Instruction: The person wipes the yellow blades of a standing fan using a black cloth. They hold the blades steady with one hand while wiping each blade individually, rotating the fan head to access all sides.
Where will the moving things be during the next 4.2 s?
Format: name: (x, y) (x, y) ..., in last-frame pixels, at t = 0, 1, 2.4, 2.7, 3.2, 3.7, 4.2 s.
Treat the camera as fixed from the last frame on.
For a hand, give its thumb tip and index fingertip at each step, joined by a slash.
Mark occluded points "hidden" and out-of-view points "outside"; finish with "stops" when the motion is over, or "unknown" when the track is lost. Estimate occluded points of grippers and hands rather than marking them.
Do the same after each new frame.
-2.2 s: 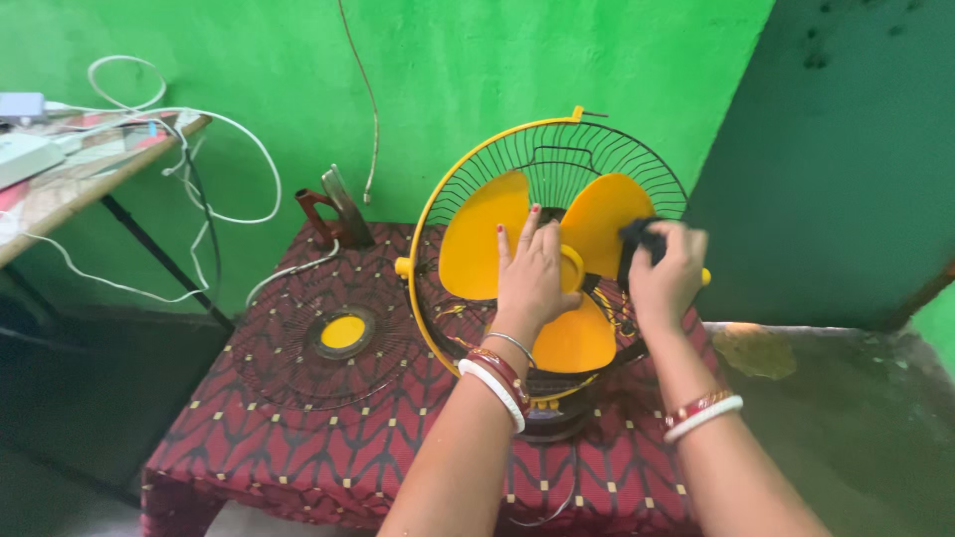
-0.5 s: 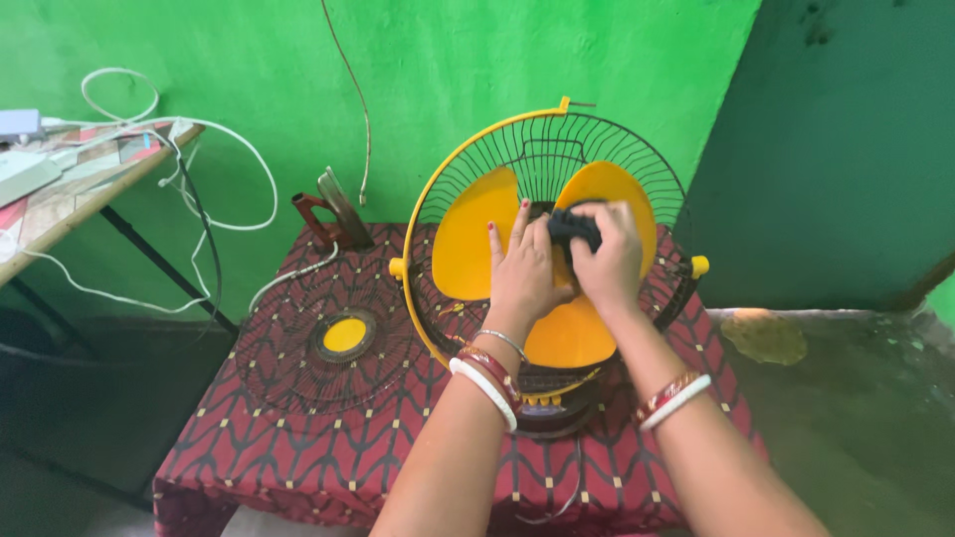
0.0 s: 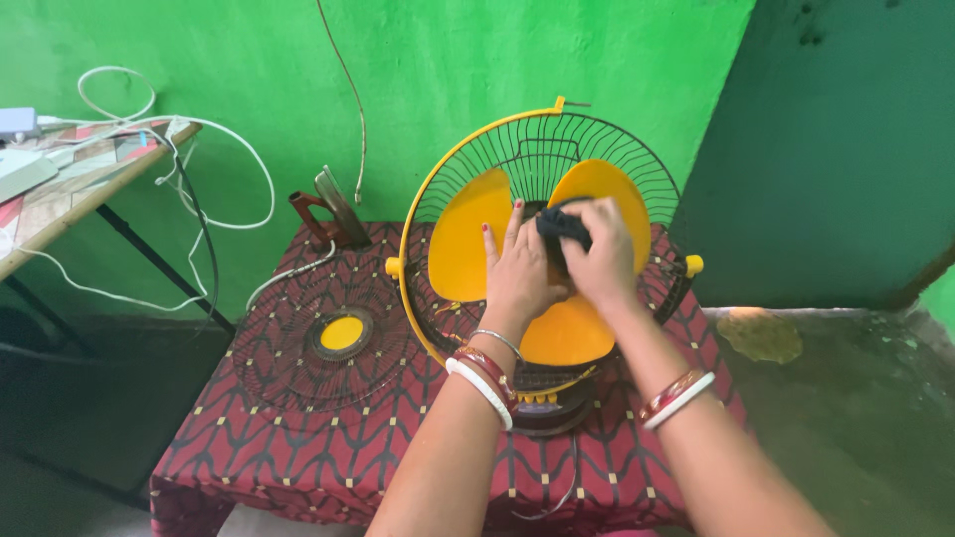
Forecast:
black cloth: (561, 227) (593, 279) (611, 301) (619, 330) (628, 355) (625, 344) (633, 350)
left hand: (570, 295)/(539, 214) (567, 266)/(539, 216) (591, 284)/(549, 219) stops
right hand: (571, 236)/(570, 217) (591, 303)/(586, 279) (601, 293)/(588, 282) (630, 310)/(606, 303) (616, 315)/(595, 317) (615, 301)/(589, 298) (619, 312)/(597, 314)

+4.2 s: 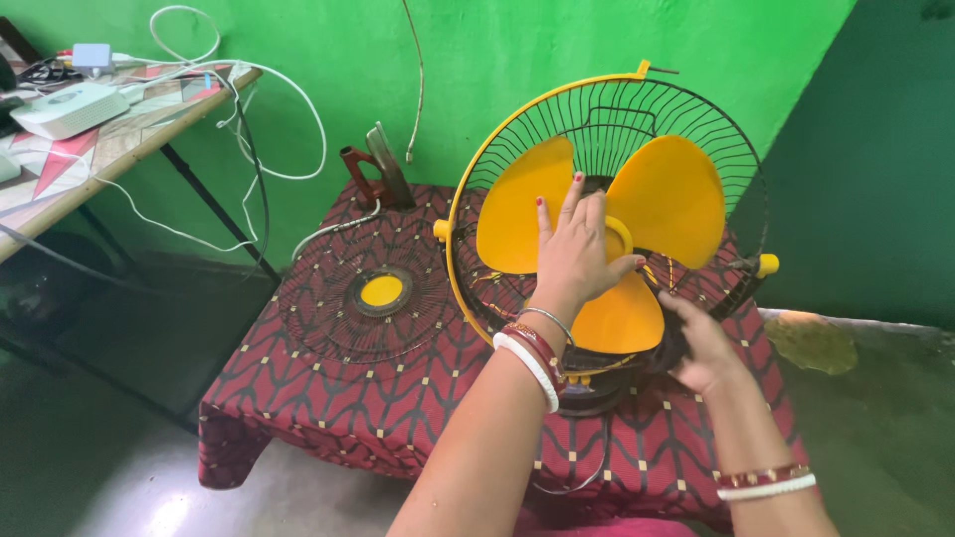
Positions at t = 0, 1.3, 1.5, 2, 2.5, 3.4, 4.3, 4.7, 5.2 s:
black cloth: (671, 340) (662, 331) (669, 341) (672, 341) (631, 354) (664, 342) (672, 323) (687, 268) (678, 297)
left hand: (639, 263)/(596, 192) (635, 261)/(588, 195) (637, 258)/(584, 191) (635, 258)/(582, 190) (636, 251)/(580, 190) stops
right hand: (661, 300)/(637, 299) (650, 290)/(625, 284) (666, 306)/(640, 295) (670, 303)/(642, 289) (650, 309)/(614, 297) (661, 295)/(631, 282) (670, 290)/(640, 277) (705, 262)/(673, 251) (675, 284)/(651, 276)

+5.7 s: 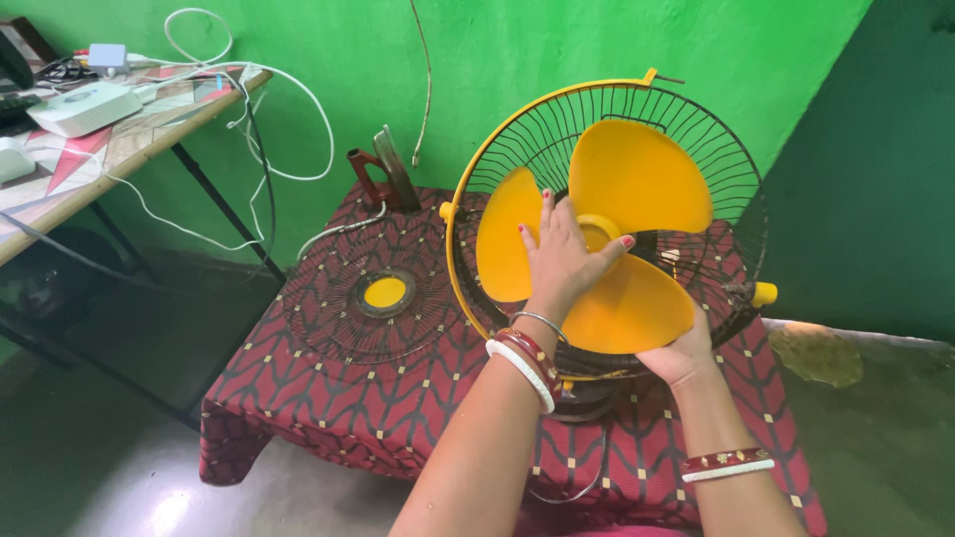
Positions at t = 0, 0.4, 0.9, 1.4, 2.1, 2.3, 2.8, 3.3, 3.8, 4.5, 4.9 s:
black cloth: (693, 311) (703, 317) (704, 322) (705, 322) (668, 352) (702, 325) (671, 342) (670, 345) (714, 316) (654, 227) (724, 84)
left hand: (631, 243)/(565, 198) (632, 231)/(557, 175) (618, 306)/(650, 205) (619, 293)/(634, 231) (587, 283)/(642, 239) (597, 280)/(640, 221) (599, 285)/(634, 224) (598, 274)/(632, 222) (596, 273)/(620, 210) (589, 233)/(574, 161) (598, 186)/(542, 121)
right hand: (668, 283)/(634, 267) (716, 277)/(689, 259) (726, 271)/(693, 257) (718, 280)/(688, 256) (684, 305)/(659, 290) (716, 287)/(688, 265) (683, 304)/(655, 284) (694, 308)/(667, 285) (689, 315)/(712, 302) (664, 234)/(665, 212) (713, 115)/(740, 85)

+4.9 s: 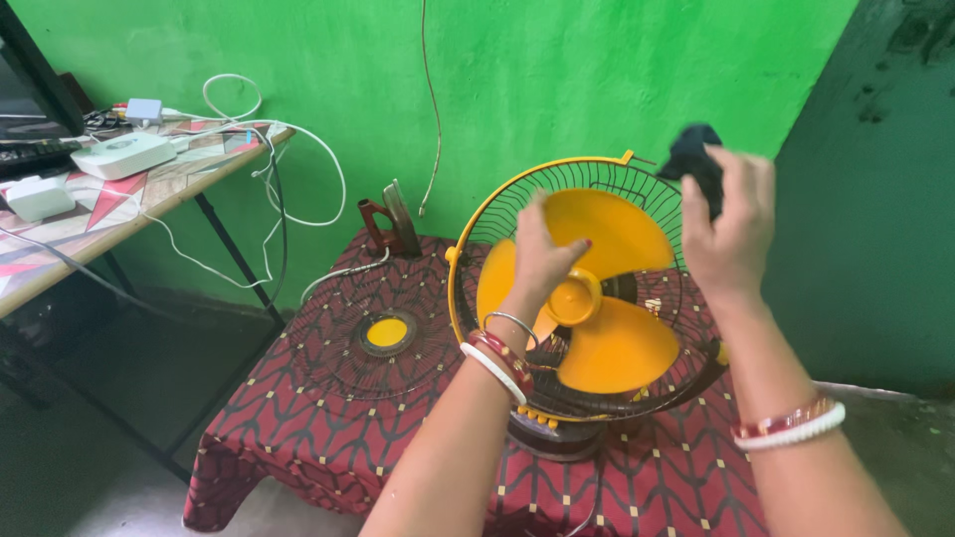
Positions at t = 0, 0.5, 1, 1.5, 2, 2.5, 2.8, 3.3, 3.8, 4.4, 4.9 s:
black cloth: (694, 161) (651, 191) (637, 289) (637, 328) (616, 405) (635, 393) (647, 386) (643, 394) (635, 397) (641, 386) (642, 391)
left hand: (589, 241)/(541, 183) (614, 313)/(606, 232) (610, 274)/(601, 221) (606, 283)/(583, 226) (609, 290)/(606, 233) (609, 291)/(605, 233) (610, 286)/(601, 230) (612, 288)/(604, 231) (612, 292)/(610, 233) stops
right hand: (686, 185)/(706, 162) (659, 214)/(653, 195) (655, 291)/(636, 288) (635, 319)/(612, 320) (615, 358)/(592, 347) (612, 339)/(587, 329) (652, 363)/(628, 344) (648, 362)/(625, 349) (636, 363)/(613, 350) (649, 368)/(626, 349) (646, 367)/(623, 350)

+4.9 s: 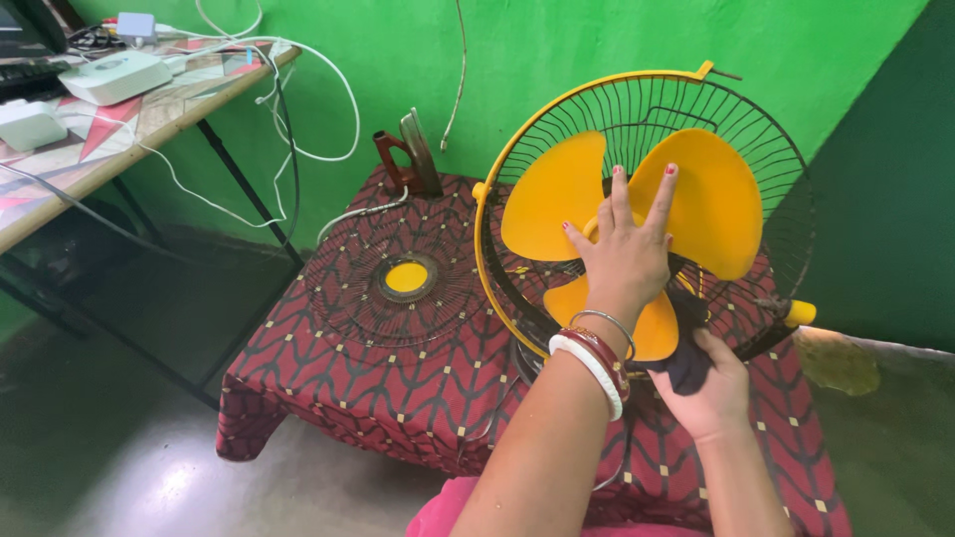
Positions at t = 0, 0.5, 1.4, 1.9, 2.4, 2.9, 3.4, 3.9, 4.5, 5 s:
black cloth: (688, 349) (681, 364) (666, 351) (662, 359) (659, 367) (677, 366) (746, 282) (759, 303) (713, 335) (677, 336)
left hand: (665, 240)/(672, 169) (664, 241)/(672, 172) (661, 242)/(678, 175) (662, 242)/(681, 172) (662, 230)/(643, 159) (689, 261)/(651, 154) (704, 277)/(697, 194) (677, 263)/(669, 233) (671, 240)/(657, 214) (659, 219)/(643, 203)
right hand: (695, 324)/(670, 304) (695, 339)/(668, 319) (662, 300)/(640, 287) (646, 303)/(623, 291) (674, 314)/(649, 301) (711, 312)/(680, 296) (734, 284)/(725, 273) (725, 303)/(731, 281) (695, 318)/(716, 288) (685, 327)/(695, 298)

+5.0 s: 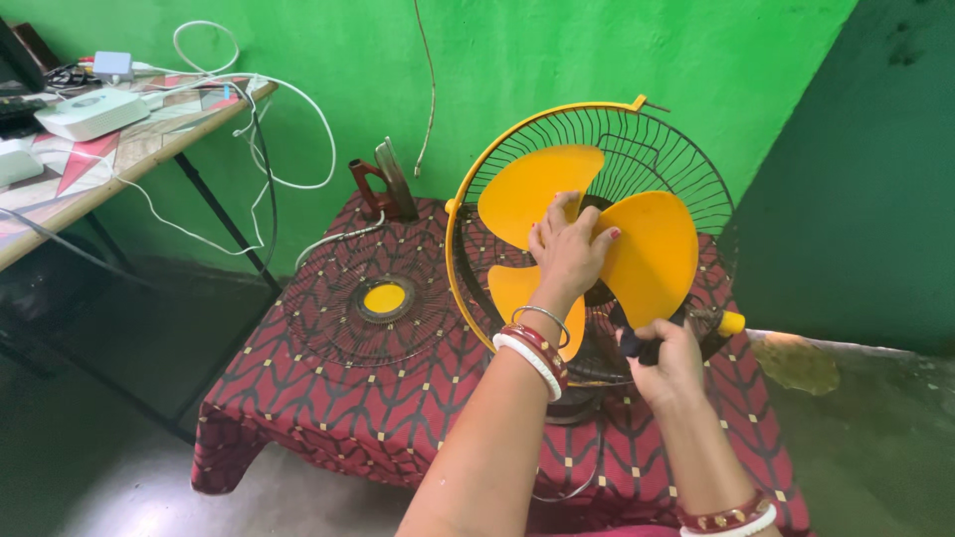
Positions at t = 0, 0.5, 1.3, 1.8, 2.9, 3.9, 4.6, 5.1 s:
black cloth: (639, 342) (652, 366) (656, 263) (642, 298) (615, 278) (619, 325) (610, 289) (611, 292)
left hand: (615, 233)/(600, 219) (623, 259)/(616, 236) (606, 289)/(606, 213) (578, 302)/(617, 226) (627, 235)/(546, 175) (624, 247)/(563, 174) (628, 254)/(567, 177) (628, 257)/(573, 176)
right hand: (644, 333)/(653, 305) (660, 365)/(646, 341) (635, 277)/(659, 275) (631, 313)/(627, 308) (609, 279)/(612, 277) (613, 333)/(626, 323) (594, 293)/(608, 291) (593, 294)/(609, 290)

